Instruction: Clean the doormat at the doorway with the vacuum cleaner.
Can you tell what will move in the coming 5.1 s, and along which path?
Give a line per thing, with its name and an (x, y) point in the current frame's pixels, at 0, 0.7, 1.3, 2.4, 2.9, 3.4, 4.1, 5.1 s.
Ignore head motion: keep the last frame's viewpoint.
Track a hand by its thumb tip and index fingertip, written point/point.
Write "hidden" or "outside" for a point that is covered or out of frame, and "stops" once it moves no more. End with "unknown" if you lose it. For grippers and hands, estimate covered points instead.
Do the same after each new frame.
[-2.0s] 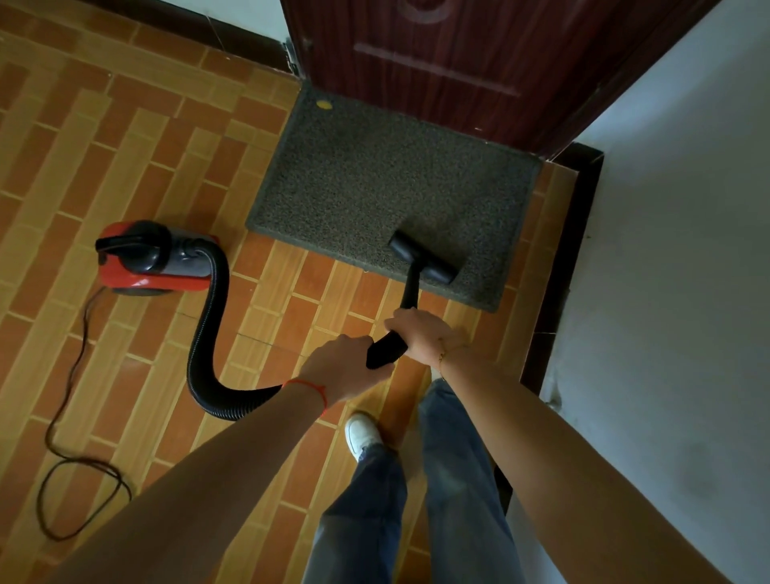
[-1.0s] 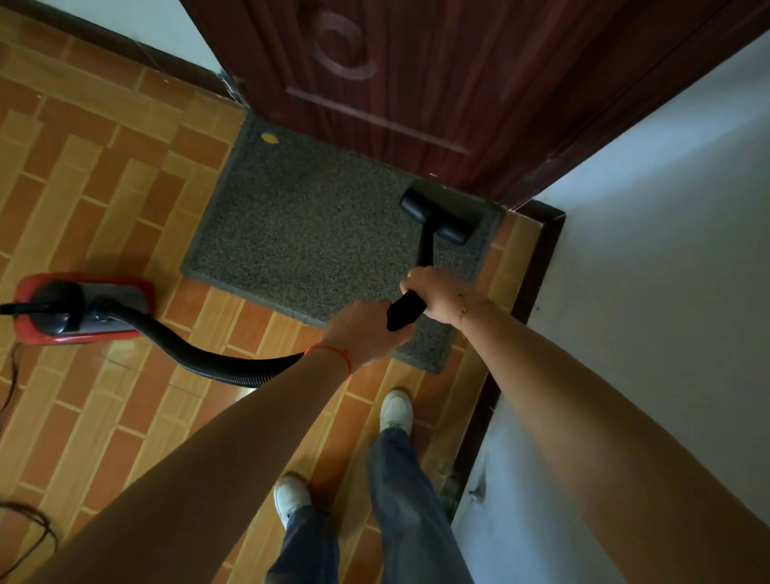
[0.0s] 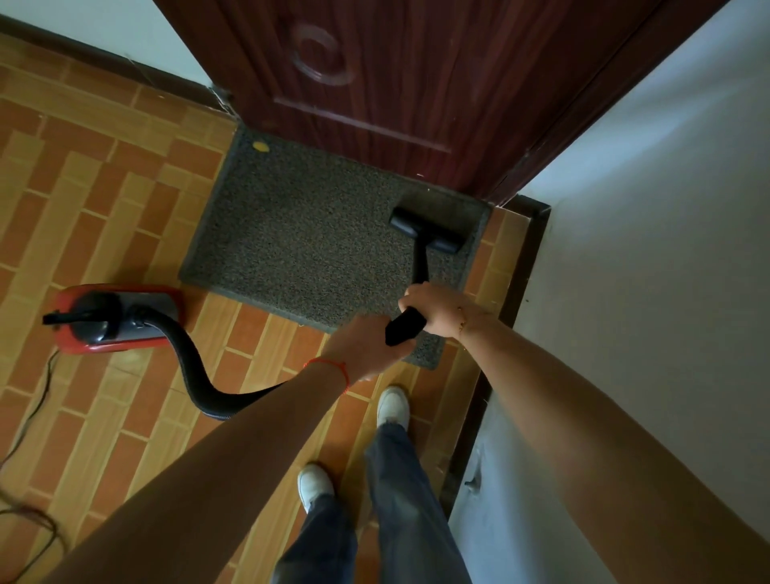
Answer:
black vacuum hose with wand and floor nozzle: (410, 319) (335, 483) (314, 519) (440, 306) (429, 292) (352, 366) (249, 497) (328, 365)
left hand: (411, 336)/(385, 353) (323, 523)/(303, 520) (300, 563)/(281, 554) (441, 321)/(421, 328) (430, 307)/(408, 312) (347, 388)/(327, 398) (230, 537)/(216, 538) (316, 383)/(303, 394)
right hand: (417, 314)/(414, 318) (347, 469)/(342, 477) (327, 502)/(321, 507) (452, 301)/(440, 300) (442, 290)/(430, 289) (368, 357)/(357, 359) (267, 482)/(258, 485) (346, 352)/(334, 353)

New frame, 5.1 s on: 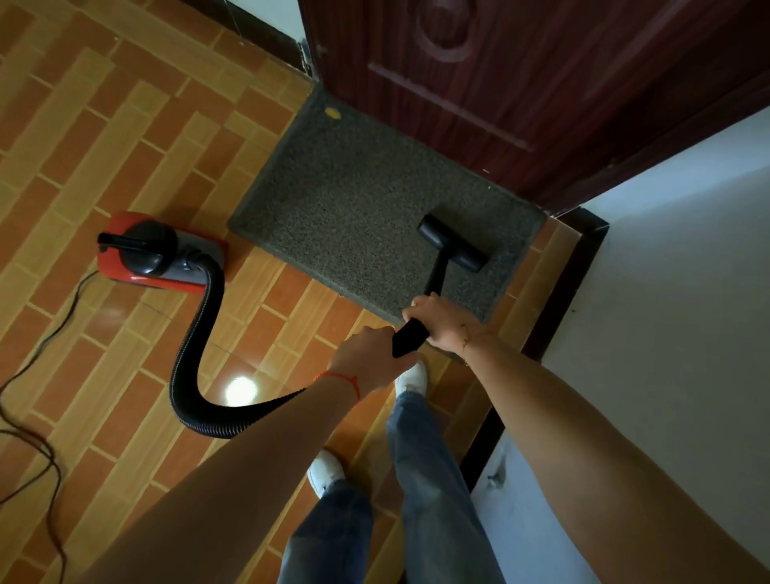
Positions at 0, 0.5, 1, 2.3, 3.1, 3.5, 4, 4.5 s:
black vacuum hose with wand and floor nozzle: (415, 331) (478, 245) (478, 235) (247, 390) (351, 263) (395, 183) (386, 173) (264, 258)
left hand: (413, 344)/(392, 354) (484, 249)/(463, 267) (485, 240)/(464, 256) (225, 417)/(209, 426) (345, 270)/(328, 288) (392, 178)/(376, 208) (385, 170)/(369, 193) (251, 261)/(237, 284)
right hand: (427, 323)/(413, 323) (489, 243)/(476, 243) (489, 231)/(477, 233) (270, 382)/(257, 381) (364, 256)/(356, 261) (406, 185)/(395, 189) (397, 178)/(389, 180) (282, 256)/(276, 261)

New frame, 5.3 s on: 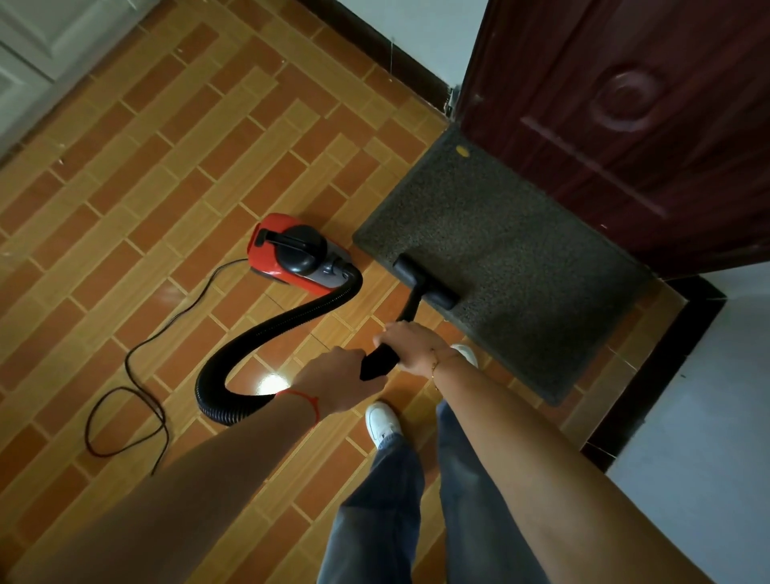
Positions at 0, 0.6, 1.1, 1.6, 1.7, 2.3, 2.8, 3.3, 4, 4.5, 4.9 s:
black vacuum hose with wand and floor nozzle: (385, 355) (443, 275) (506, 181) (495, 154) (484, 154) (374, 221) (322, 284) (397, 268) (547, 197) (558, 198) (518, 272)
left hand: (382, 370)/(364, 378) (447, 282)/(426, 293) (512, 180)/(501, 195) (498, 153)/(484, 170) (487, 153)/(475, 168) (371, 224)/(350, 242) (313, 294)/(292, 301) (395, 273)/(371, 283) (548, 200)/(536, 212) (563, 200)/(548, 212) (523, 280)/(498, 292)
right hand: (395, 347)/(384, 348) (453, 267)/(442, 273) (509, 184)/(499, 188) (499, 158)/(493, 161) (488, 158)/(484, 161) (384, 221)/(381, 228) (334, 282)/(329, 286) (406, 267)/(405, 270) (543, 202)/(544, 202) (552, 207)/(558, 205) (513, 274)/(520, 277)

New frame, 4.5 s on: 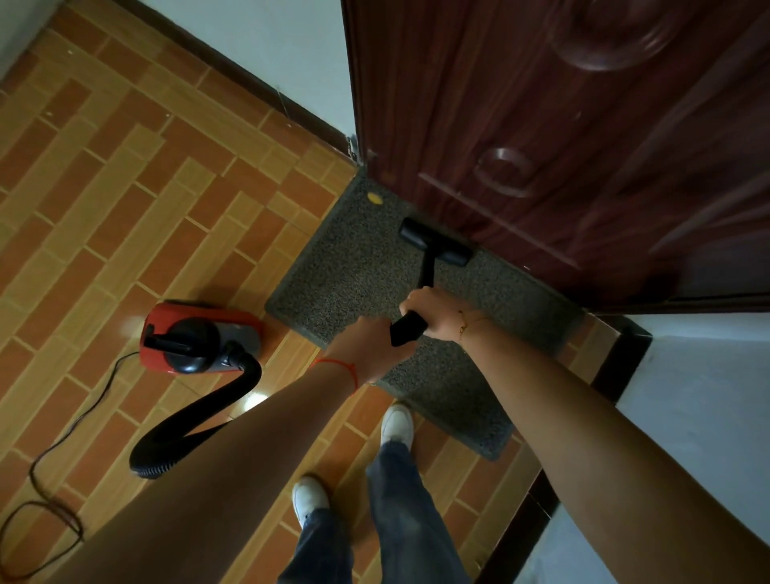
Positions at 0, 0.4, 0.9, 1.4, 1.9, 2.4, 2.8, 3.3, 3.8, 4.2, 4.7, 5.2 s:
black vacuum hose with wand and floor nozzle: (411, 324) (366, 424) (290, 553) (299, 578) (415, 494) (499, 404) (521, 385) (492, 458) outside outside outside (493, 550)
left hand: (407, 338)/(387, 360) (360, 450)/(336, 463) outside outside (414, 528)/(391, 523) (508, 427)/(481, 441) (532, 405)/(506, 414) (495, 485)/(469, 494) outside outside outside outside/(469, 569)
right hand: (418, 318)/(418, 325) (374, 410)/(375, 422) (302, 532)/(300, 550) (313, 553)/(308, 564) (414, 475)/(414, 478) (498, 389)/(498, 397) (520, 371)/(523, 382) (490, 442)/(494, 454) (417, 568)/(418, 579) outside outside (491, 528)/(492, 537)

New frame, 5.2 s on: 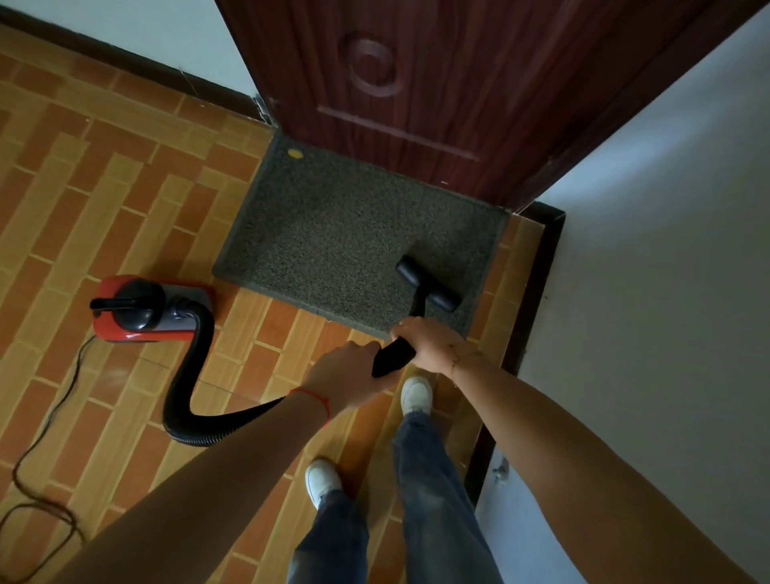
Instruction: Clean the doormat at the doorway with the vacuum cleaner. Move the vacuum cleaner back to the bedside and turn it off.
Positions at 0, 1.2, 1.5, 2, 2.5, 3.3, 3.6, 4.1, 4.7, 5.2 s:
black vacuum hose with wand and floor nozzle: (399, 352) (451, 267) (421, 294) (313, 353) (148, 310) outside outside (16, 205) (77, 212) (68, 207)
left hand: (398, 367)/(376, 365) (453, 272)/(433, 273) (421, 303)/(399, 303) (305, 381)/(287, 361) (48, 313)/(63, 280) outside outside outside (31, 282)/(52, 287) (40, 272)/(42, 262)
right hand: (403, 346)/(403, 349) (456, 267)/(453, 265) (424, 297)/(424, 295) (321, 351)/(325, 349) (199, 337)/(197, 317) outside outside outside/(17, 222) (30, 244)/(42, 233) (40, 273)/(70, 219)

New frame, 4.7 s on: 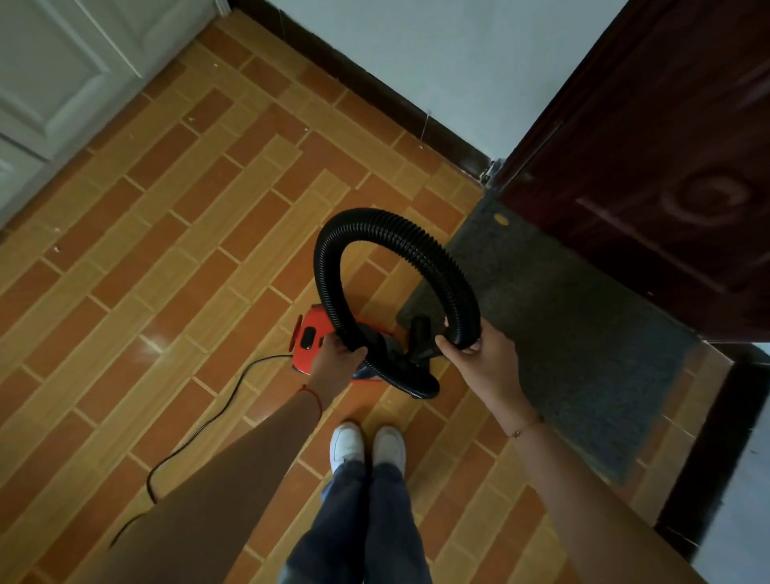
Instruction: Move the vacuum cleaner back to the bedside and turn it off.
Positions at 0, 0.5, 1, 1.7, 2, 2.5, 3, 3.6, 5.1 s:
red and black vacuum cleaner canister: (346, 347) (346, 347) (346, 347) (346, 347) (346, 347) (346, 347) (345, 343) (339, 359) (259, 527)
black vacuum hose with wand and floor nozzle: (457, 301) (425, 282) (387, 280) (373, 271) (376, 265) (383, 261) (393, 263) (419, 239) hidden
left hand: (367, 352)/(348, 344) (369, 338)/(361, 323) (343, 332)/(346, 324) (313, 358)/(306, 331) (313, 362)/(304, 332) (315, 363)/(306, 332) (342, 352)/(344, 340) (342, 361)/(338, 352) outside/(202, 563)
right hand: (440, 340)/(448, 329) (384, 347)/(416, 292) (371, 339)/(387, 301) (360, 322)/(374, 298) (359, 315)/(374, 288) (364, 311)/(379, 285) (371, 313)/(387, 284) (387, 303)/(407, 261) unknown

